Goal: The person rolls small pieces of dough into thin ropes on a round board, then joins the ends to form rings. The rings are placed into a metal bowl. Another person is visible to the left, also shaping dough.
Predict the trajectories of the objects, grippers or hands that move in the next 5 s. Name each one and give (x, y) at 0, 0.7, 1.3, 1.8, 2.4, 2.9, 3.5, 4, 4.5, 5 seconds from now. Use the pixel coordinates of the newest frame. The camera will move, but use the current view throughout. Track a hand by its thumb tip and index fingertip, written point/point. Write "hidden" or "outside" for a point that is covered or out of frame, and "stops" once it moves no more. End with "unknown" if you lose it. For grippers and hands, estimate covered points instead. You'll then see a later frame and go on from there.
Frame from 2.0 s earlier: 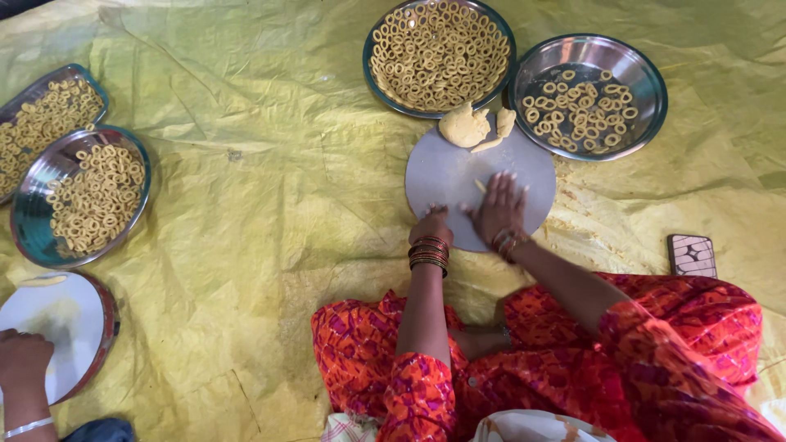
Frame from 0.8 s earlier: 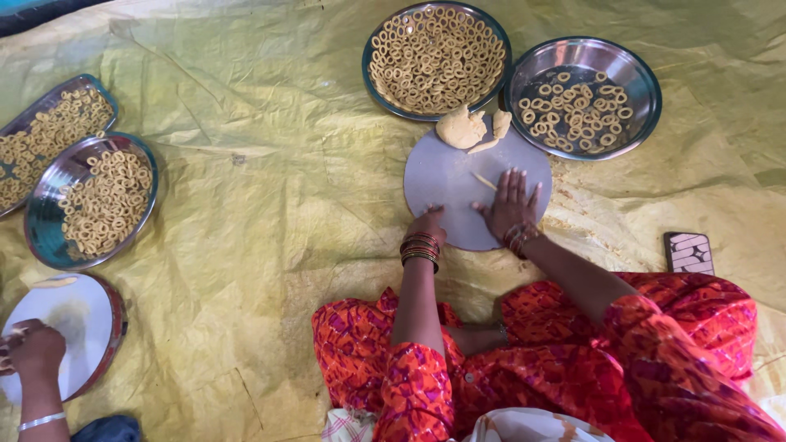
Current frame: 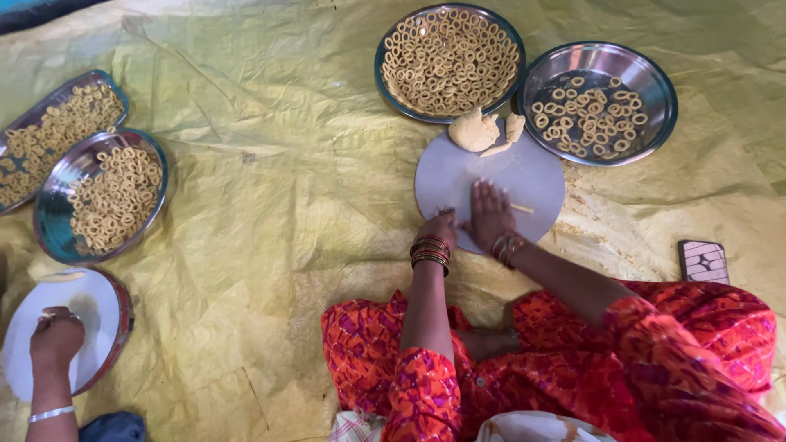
thin dough rope: (506, 205) (498, 206) (491, 208) (489, 210) (492, 205) (481, 216) (483, 214) (485, 210) (489, 201) (480, 217)
left hand: (452, 224)/(454, 205) (447, 228)/(429, 187) (405, 214)/(393, 199) (411, 212)/(400, 198) (413, 209)/(404, 199) (414, 206)/(406, 197) (416, 206)/(408, 197) (415, 204)/(399, 199) stops
right hand: (458, 223)/(477, 184) (456, 215)/(469, 179) (442, 221)/(464, 182) (442, 222)/(462, 183) (445, 205)/(468, 169) (443, 255)/(460, 212) (444, 245)/(462, 203) (445, 237)/(467, 198) (439, 201)/(463, 167) (440, 232)/(456, 191)

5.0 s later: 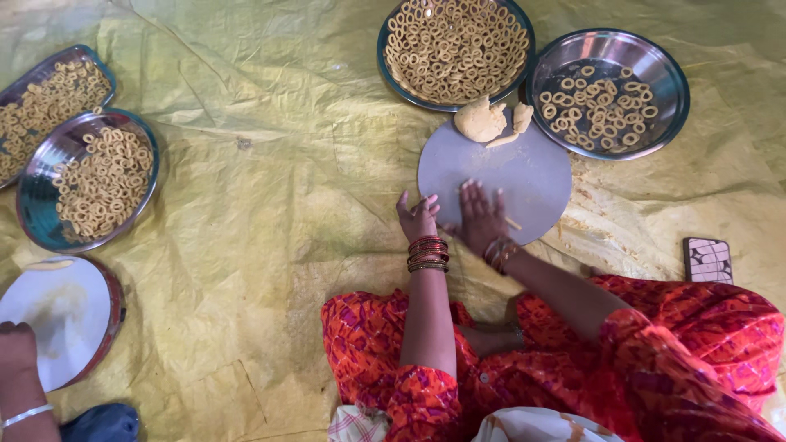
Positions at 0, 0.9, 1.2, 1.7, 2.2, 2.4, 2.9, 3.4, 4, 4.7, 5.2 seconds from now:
thin dough rope: (489, 211) (500, 187) (491, 205) (489, 209) (499, 190) (489, 204) (493, 203) (497, 189) (494, 209) (502, 194) (503, 196)
left hand: (424, 197)/(406, 191) (423, 196)/(408, 190) (425, 198)/(409, 192) (425, 198)/(410, 191) (427, 199)/(410, 190) (426, 199)/(410, 189) (425, 200)/(410, 191) (423, 200)/(409, 191) (425, 202)/(409, 193) (422, 206)/(405, 196) (435, 213)/(423, 200)
right hand: (447, 225)/(464, 183) (473, 200)/(503, 164) (463, 239)/(486, 198) (459, 246)/(482, 203) (445, 195)/(468, 157) (437, 229)/(452, 188) (443, 231)/(456, 186) (468, 206)/(497, 170) (495, 251)/(516, 207) (504, 228)/(532, 192) (501, 231)/(529, 197)

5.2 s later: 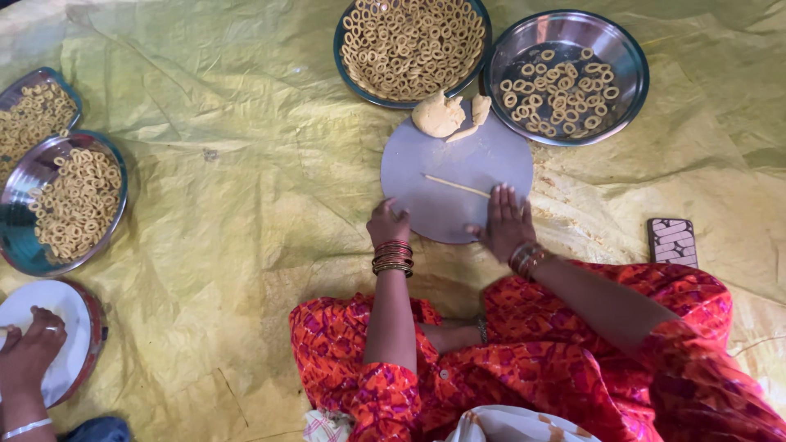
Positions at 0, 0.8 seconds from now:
thin dough rope: (468, 189) (458, 203)
left hand: (405, 209)/(393, 197) (427, 243)/(396, 200)
right hand: (467, 225)/(495, 188) (453, 262)/(471, 214)

